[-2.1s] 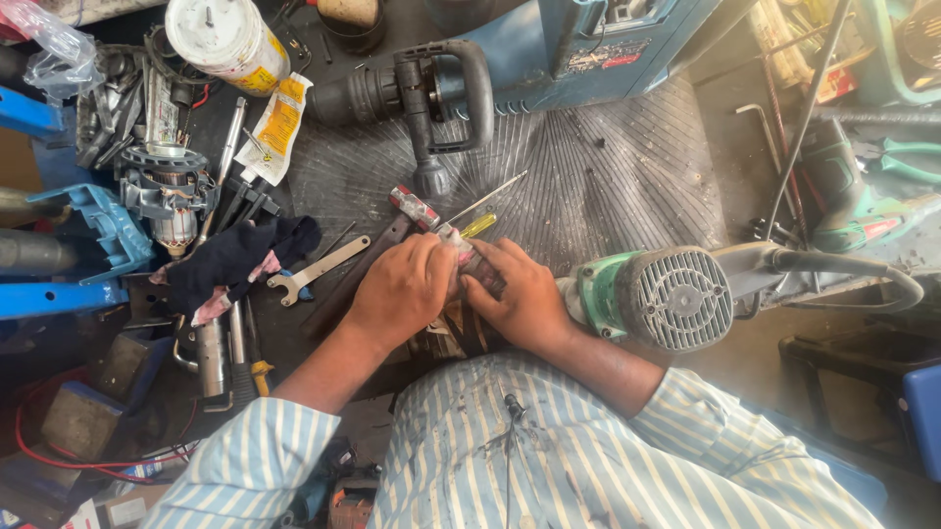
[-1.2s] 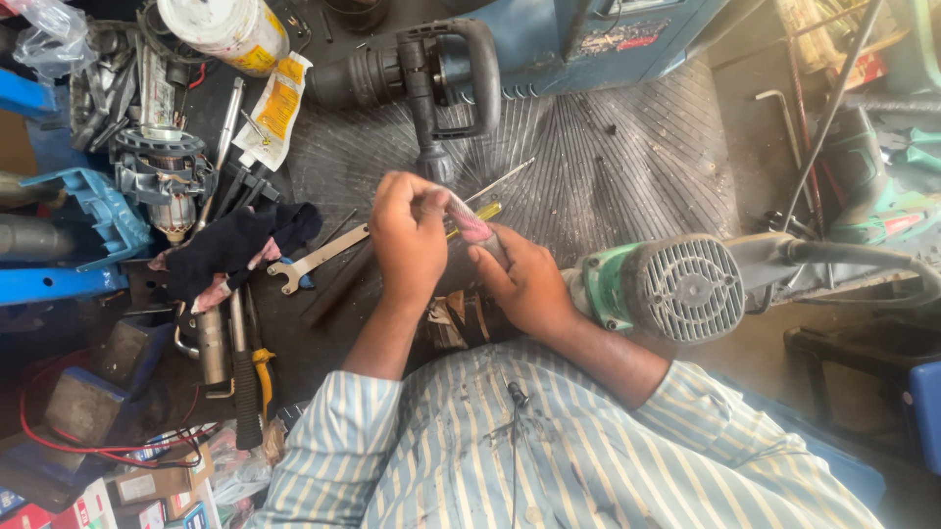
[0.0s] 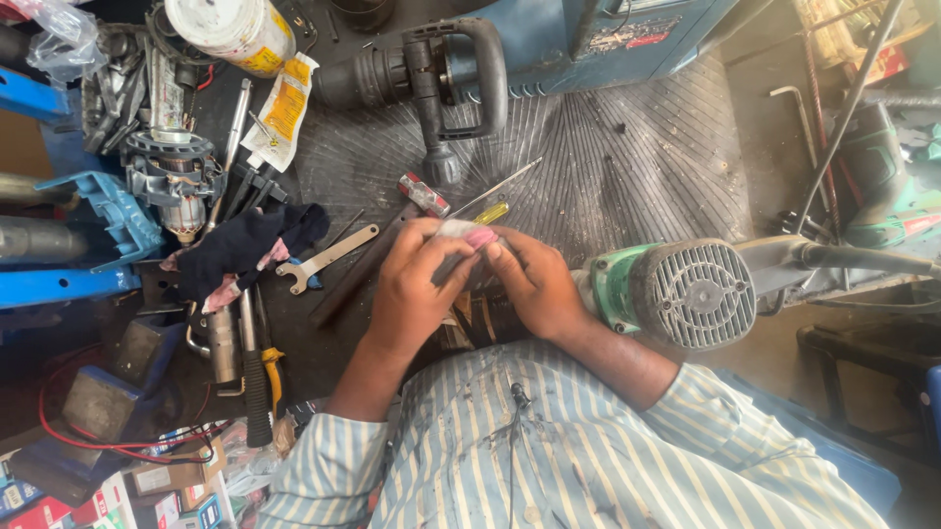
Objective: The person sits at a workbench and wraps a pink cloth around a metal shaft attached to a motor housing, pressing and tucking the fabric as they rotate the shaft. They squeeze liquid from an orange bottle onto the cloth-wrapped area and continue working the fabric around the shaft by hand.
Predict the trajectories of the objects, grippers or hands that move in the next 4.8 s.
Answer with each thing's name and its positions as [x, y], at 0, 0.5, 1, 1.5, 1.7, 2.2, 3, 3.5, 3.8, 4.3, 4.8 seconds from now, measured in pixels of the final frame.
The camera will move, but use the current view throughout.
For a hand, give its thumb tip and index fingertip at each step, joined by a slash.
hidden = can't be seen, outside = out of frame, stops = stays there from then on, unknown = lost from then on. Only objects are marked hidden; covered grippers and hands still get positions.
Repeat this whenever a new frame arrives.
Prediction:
pink and white cloth: [475, 237] [473, 246] [461, 259] [451, 286] [453, 293] [461, 322] [474, 307] [465, 292] [471, 278] [492, 272] [473, 281]
left hand: [477, 258]/[465, 245] [472, 268]/[462, 263] [460, 282]/[450, 274] [445, 320]/[433, 314] [443, 310]/[439, 304] [351, 279]/[351, 310] [388, 294]/[421, 296] [386, 308]/[434, 228] [376, 279]/[414, 227] [451, 316]/[466, 312] [401, 296]/[397, 218]
right hand: [490, 246]/[477, 231] [486, 258]/[482, 234] [468, 278]/[470, 242] [463, 304]/[464, 266] [464, 305]/[464, 272] [444, 344]/[452, 305] [471, 316]/[471, 279] [473, 292]/[471, 269] [489, 282]/[484, 264] [498, 283]/[503, 246] [476, 304]/[489, 262]

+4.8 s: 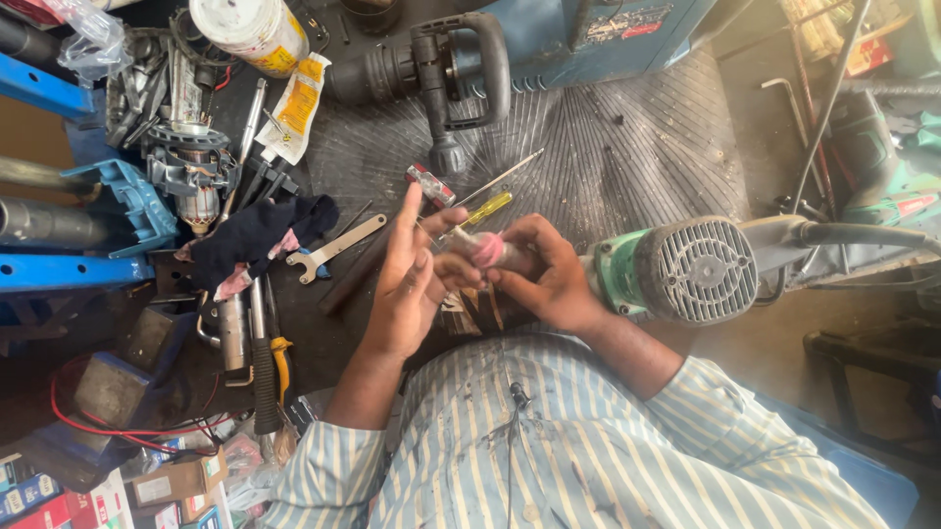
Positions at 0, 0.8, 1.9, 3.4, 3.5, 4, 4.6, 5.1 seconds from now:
pink and white cloth: [487, 251] [501, 230] [470, 256] [459, 256] [458, 259] [465, 244] [453, 253] [458, 243]
left hand: [421, 254]/[413, 190] [474, 265]/[459, 225] [448, 266]/[437, 254] [455, 278]/[444, 272] [450, 280]/[436, 270] [461, 269]/[450, 255] [443, 262]/[432, 262] [457, 264]/[449, 253]
right hand: [490, 274]/[502, 234] [514, 258]/[531, 182] [483, 284]/[484, 236] [473, 291]/[466, 233] [469, 294]/[462, 237] [475, 283]/[475, 221] [461, 287]/[462, 227] [469, 282]/[468, 221]

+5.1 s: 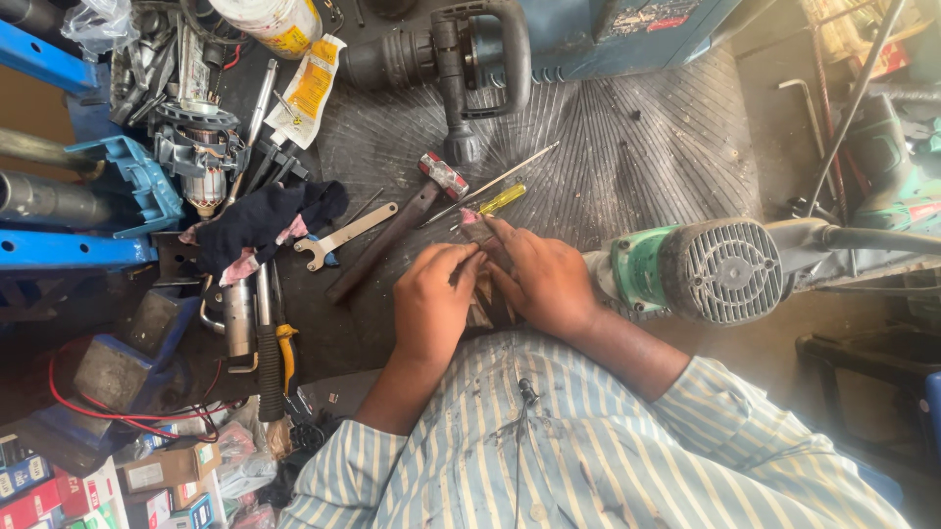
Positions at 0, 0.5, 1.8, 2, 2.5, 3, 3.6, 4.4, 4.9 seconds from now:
pink and white cloth: [481, 234] [475, 251] [464, 232] [462, 235] [481, 244] [485, 233] [485, 231] [483, 224] [492, 216]
left hand: [480, 255]/[472, 244] [478, 272]/[469, 266] [474, 263]/[458, 257] [473, 268]/[460, 262] [478, 269]/[468, 259] [487, 255]/[478, 251] [489, 257]/[478, 251] [483, 255]/[471, 243] [496, 240]/[483, 235]
right hand: [489, 273]/[491, 212] [485, 287]/[484, 230] [472, 273]/[481, 218] [469, 279]/[479, 221] [481, 277]/[485, 214] [493, 269]/[492, 206] [496, 268]/[495, 207] [494, 263]/[497, 201] [501, 255]/[505, 191]

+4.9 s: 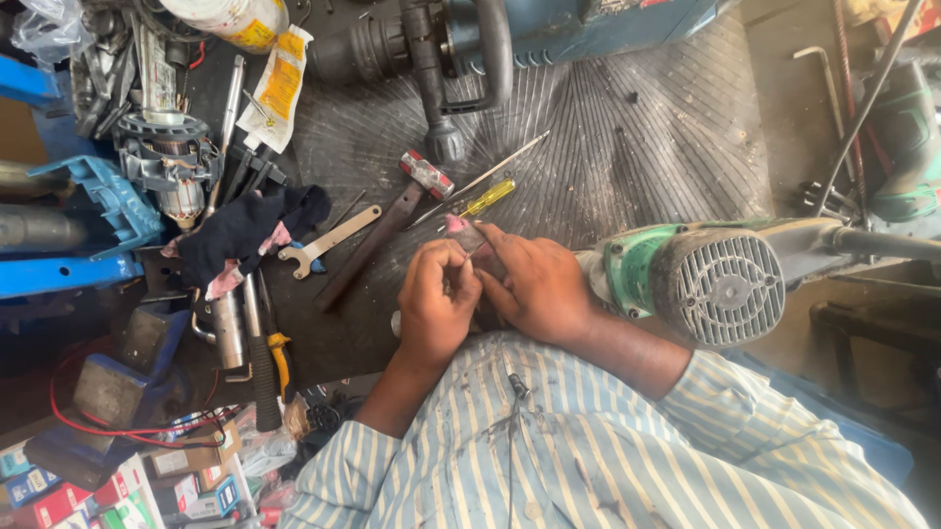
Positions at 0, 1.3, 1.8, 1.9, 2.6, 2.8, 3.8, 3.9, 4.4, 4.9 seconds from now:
pink and white cloth: [469, 240] [472, 235] [471, 242] [475, 245] [500, 265] [490, 278] [467, 285] [468, 292] [438, 295] [492, 377]
left hand: [474, 263]/[460, 260] [477, 264]/[472, 243] [442, 238]/[438, 242] [447, 245]/[449, 237] [506, 295]/[489, 253] [481, 302]/[452, 278] [460, 303]/[456, 261] [455, 305]/[463, 266] [435, 304]/[441, 272] [504, 403]/[489, 374]
right hand: [480, 278]/[480, 213] [478, 273]/[482, 207] [482, 283]/[482, 220] [480, 285]/[481, 221] [477, 293]/[481, 244] [470, 297]/[478, 251] [495, 223]/[493, 219] [508, 220]/[493, 211] [483, 319]/[473, 276] [506, 400]/[516, 354]

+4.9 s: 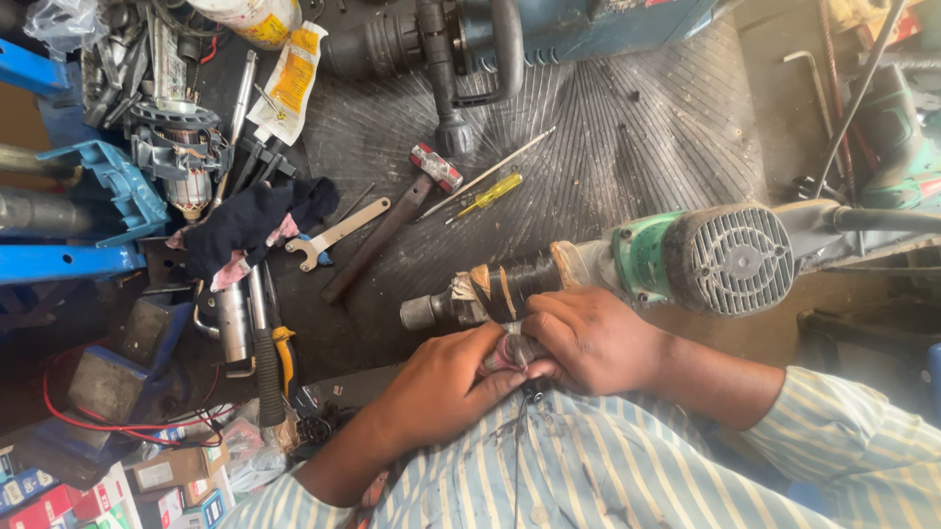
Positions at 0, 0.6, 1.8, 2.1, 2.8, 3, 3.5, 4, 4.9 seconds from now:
pink and white cloth: [513, 353] [504, 363] [448, 329] [419, 352] [379, 407] [378, 400] [426, 366] [479, 329] [462, 292]
left hand: [526, 378]/[509, 352] [513, 396]/[498, 349] [468, 332]/[476, 330] [425, 360]/[439, 346] [377, 414]/[412, 355] [375, 406]/[409, 353] [426, 382]/[453, 340] [481, 330]/[488, 303] [421, 275]/[445, 264]
right hand: [527, 375]/[536, 329] [547, 388]/[560, 345] [487, 321]/[493, 319] [458, 323]/[474, 318] [436, 465]/[410, 431] [415, 459]/[399, 441] [456, 410]/[446, 394] [530, 377]/[523, 371] [524, 301]/[513, 301]

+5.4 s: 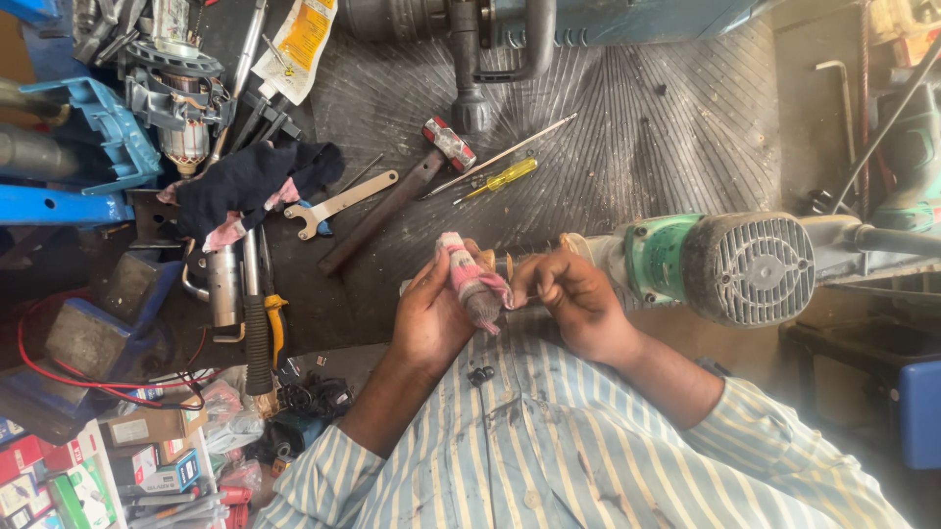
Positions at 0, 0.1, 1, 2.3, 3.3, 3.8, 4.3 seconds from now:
pink and white cloth: [473, 281] [469, 282] [452, 316] [489, 227] [492, 230] [608, 242] [471, 350]
small orange bottle: hidden hidden hidden hidden hidden [455, 303] [370, 311]
left hand: [434, 247]/[471, 245] [431, 250]/[469, 250] [409, 299]/[449, 288] [476, 225]/[480, 197] [438, 249]/[467, 171] [453, 268]/[472, 221] [409, 366]/[433, 228]
right hand: [532, 288]/[537, 289] [534, 297]/[522, 285] [521, 323]/[567, 331] [508, 254]/[516, 215] [537, 242]/[559, 225] [697, 216]/[761, 183] [495, 322]/[494, 269]

